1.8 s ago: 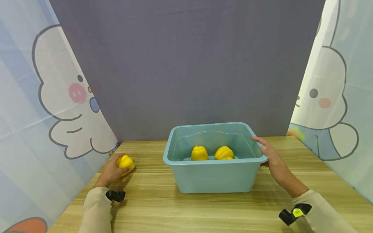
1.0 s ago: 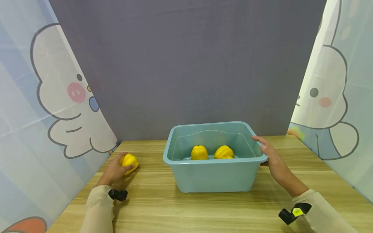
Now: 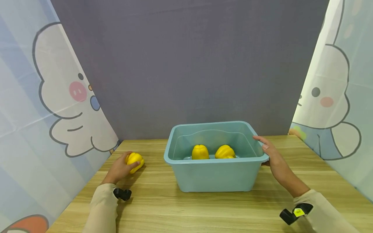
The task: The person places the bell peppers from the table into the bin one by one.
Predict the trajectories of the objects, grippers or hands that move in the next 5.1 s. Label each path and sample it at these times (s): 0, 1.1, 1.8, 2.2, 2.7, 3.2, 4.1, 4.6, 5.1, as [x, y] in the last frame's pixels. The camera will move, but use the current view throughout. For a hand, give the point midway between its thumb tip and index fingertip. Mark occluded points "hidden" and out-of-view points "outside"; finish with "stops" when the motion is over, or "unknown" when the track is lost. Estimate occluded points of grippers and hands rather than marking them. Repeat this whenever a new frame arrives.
yellow bell pepper: [135, 161] [139, 159] [141, 156] [141, 153] [144, 150] [147, 148] [150, 147] [151, 143] [151, 140]
left hand: [132, 160] [136, 155] [137, 152] [138, 149] [142, 145] [144, 143] [148, 140] [146, 137] [144, 134]

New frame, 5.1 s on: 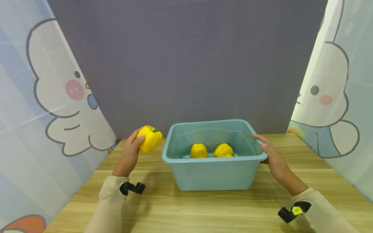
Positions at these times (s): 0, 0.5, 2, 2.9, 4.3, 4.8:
yellow bell pepper: [149, 139] [152, 138] [169, 136] [178, 135] [191, 128] [197, 128]
left hand: [142, 133] [145, 133] [168, 129] [181, 128] [194, 123] [202, 123]

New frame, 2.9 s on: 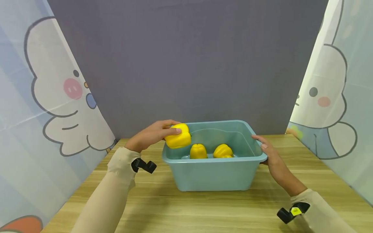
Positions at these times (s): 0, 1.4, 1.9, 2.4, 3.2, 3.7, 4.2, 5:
yellow bell pepper: [178, 136] [191, 129] [197, 128] [202, 130] [205, 134] [206, 131] [207, 134] [210, 147]
left hand: [181, 129] [194, 123] [202, 123] [206, 126] [210, 129] [211, 127] [211, 130] [208, 125]

